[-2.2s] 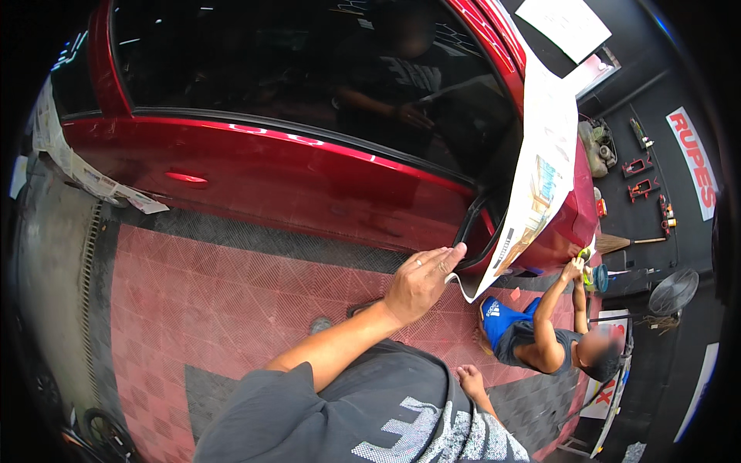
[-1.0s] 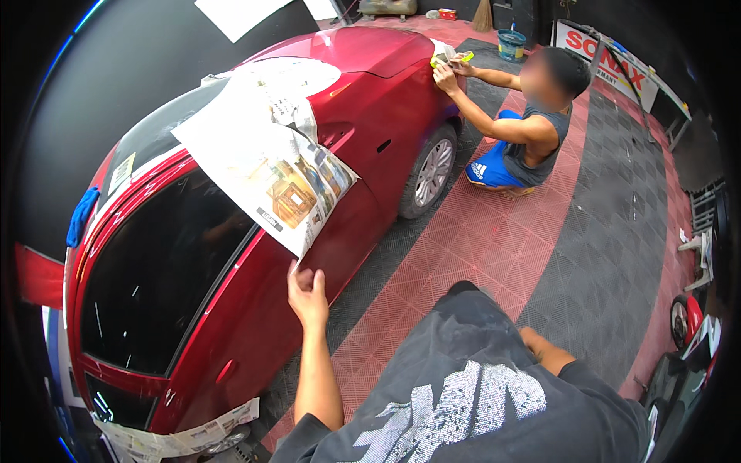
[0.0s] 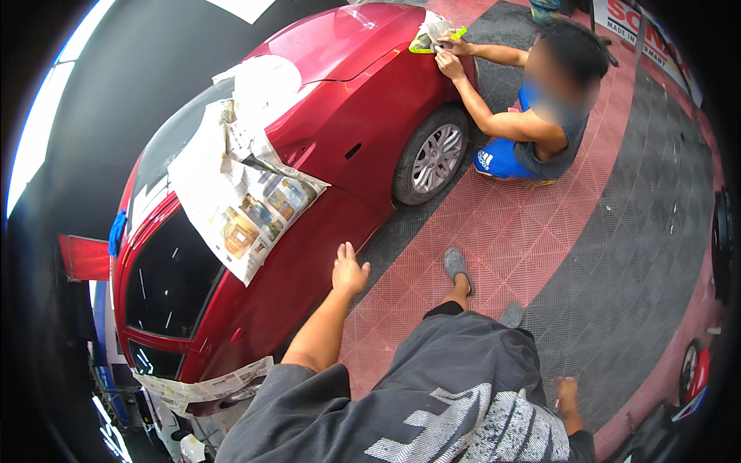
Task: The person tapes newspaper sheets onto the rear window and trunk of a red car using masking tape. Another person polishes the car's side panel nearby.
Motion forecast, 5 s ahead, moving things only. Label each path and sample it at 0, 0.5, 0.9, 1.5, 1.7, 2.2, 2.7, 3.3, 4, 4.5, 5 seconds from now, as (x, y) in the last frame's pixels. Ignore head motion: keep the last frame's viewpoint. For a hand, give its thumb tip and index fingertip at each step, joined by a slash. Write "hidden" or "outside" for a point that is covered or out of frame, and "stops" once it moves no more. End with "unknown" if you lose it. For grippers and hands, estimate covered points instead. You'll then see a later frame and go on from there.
left hand: (367, 266)/(346, 243) (349, 220)/(336, 192) (351, 227)/(350, 206) (353, 202)/(333, 192) (354, 204)/(334, 189) (396, 262)/(391, 257) (406, 305)/(401, 306) (450, 392)/(443, 392) (439, 434)/(434, 432) (465, 438)/(461, 435) (486, 448)/(483, 447)
right hand: (560, 378)/(564, 378) (552, 299)/(556, 300) (544, 296)/(546, 296) (542, 273)/(546, 272) (539, 288)/(541, 286) (546, 277)/(544, 277) (560, 249)/(558, 251) (575, 313)/(577, 310) (559, 363)/(557, 361) (578, 367)/(580, 363) (589, 364)/(590, 357)

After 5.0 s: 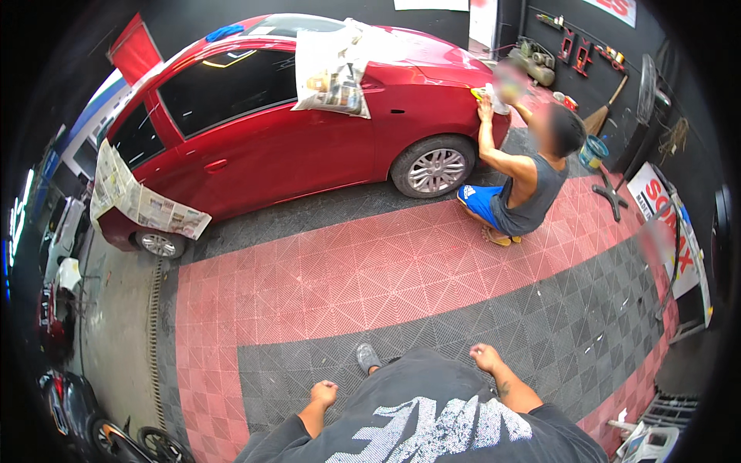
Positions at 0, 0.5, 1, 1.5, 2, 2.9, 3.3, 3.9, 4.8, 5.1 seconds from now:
left hand: (333, 386)/(331, 385) (355, 367)/(352, 366) (367, 377)/(362, 374) (364, 376)/(361, 375) (363, 361)/(359, 359) (341, 367)/(338, 366) (339, 377)/(336, 375) (343, 371)/(340, 370) stops
right hand: (466, 354)/(468, 351) (493, 392)/(499, 385) (509, 383)/(512, 379) (508, 379)/(510, 377) (507, 384)/(507, 383) (488, 375)/(490, 373) stops

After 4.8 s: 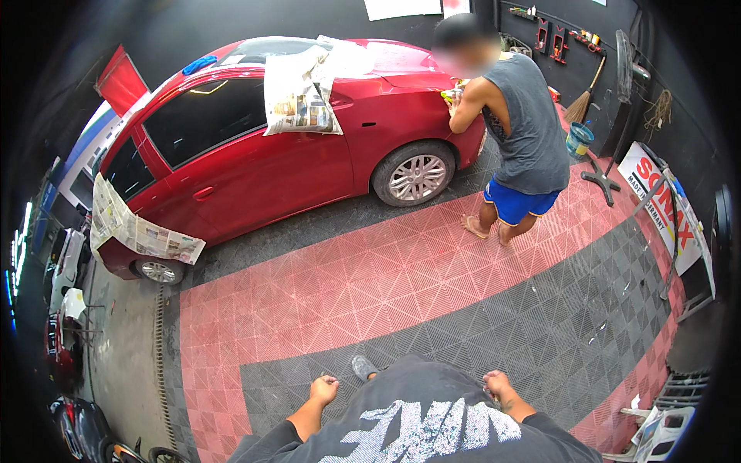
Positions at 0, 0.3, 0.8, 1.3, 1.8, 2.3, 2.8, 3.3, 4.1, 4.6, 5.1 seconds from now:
left hand: (338, 383)/(335, 381) (338, 381)/(335, 379) (339, 375)/(336, 373) (336, 374)/(334, 372) (336, 375)/(333, 373) (340, 377)/(337, 375) (337, 380)/(335, 379) (336, 373)/(334, 371) (359, 367)/(355, 363) (360, 358)/(356, 354) (346, 377)/(343, 374)
right hand: (482, 378)/(484, 376) (481, 380)/(483, 378) (479, 382)/(481, 379) (475, 379)/(477, 378) (473, 381)/(477, 378) (479, 380)/(482, 378) (473, 380)/(476, 377) (471, 382)/(476, 381) (483, 396)/(485, 395) (479, 391)/(481, 391) (480, 361)/(480, 355)

